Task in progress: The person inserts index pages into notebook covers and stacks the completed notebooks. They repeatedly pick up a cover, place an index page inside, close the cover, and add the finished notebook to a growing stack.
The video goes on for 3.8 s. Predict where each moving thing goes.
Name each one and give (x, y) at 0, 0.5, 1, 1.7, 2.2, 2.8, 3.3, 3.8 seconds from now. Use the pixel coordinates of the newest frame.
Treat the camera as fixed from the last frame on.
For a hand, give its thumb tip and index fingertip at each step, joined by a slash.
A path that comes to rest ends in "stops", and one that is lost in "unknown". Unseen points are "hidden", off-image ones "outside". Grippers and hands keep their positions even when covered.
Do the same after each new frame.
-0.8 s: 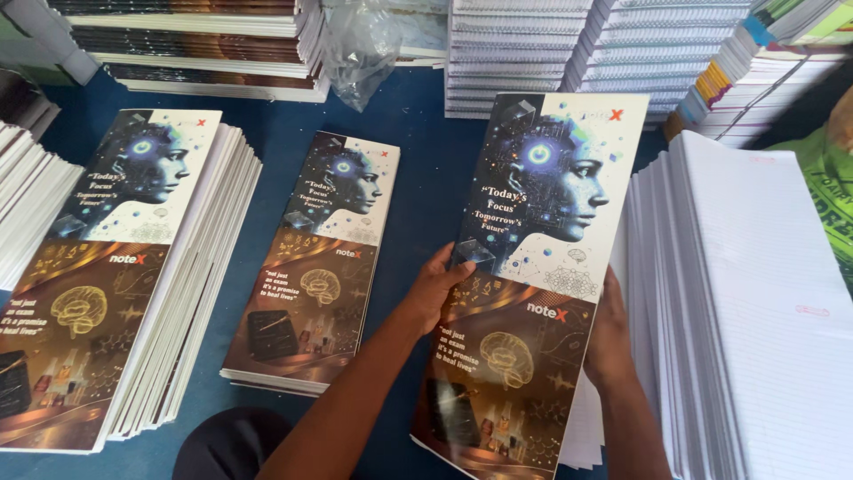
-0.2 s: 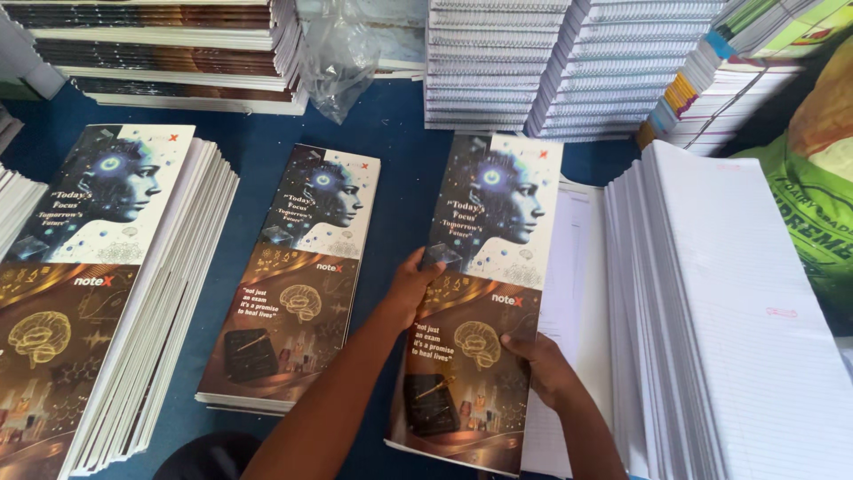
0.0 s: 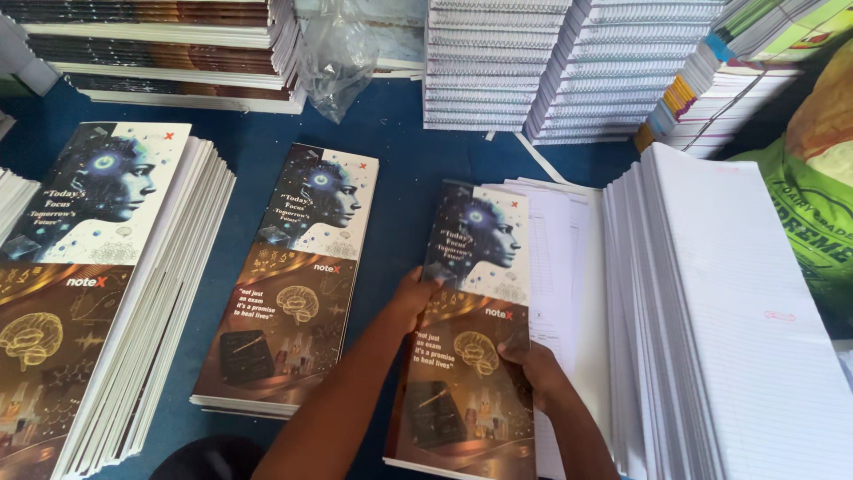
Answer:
noteX notebook with blue face and brown cover: (472, 309) (475, 314) (466, 317) (454, 302) (338, 261) (118, 259) (39, 278) (54, 292)
left hand: (441, 279)/(439, 272) (430, 326)/(432, 323) (425, 367)/(425, 344) (403, 335)/(408, 312) (274, 295)/(284, 262) (52, 304)/(61, 285) outside outside
right hand: (502, 347)/(507, 357) (505, 347)/(504, 346) (496, 350)/(500, 359) (483, 330)/(481, 330) (366, 284)/(367, 284) (155, 291)/(166, 280) (80, 308)/(95, 306) (73, 327)/(123, 322)

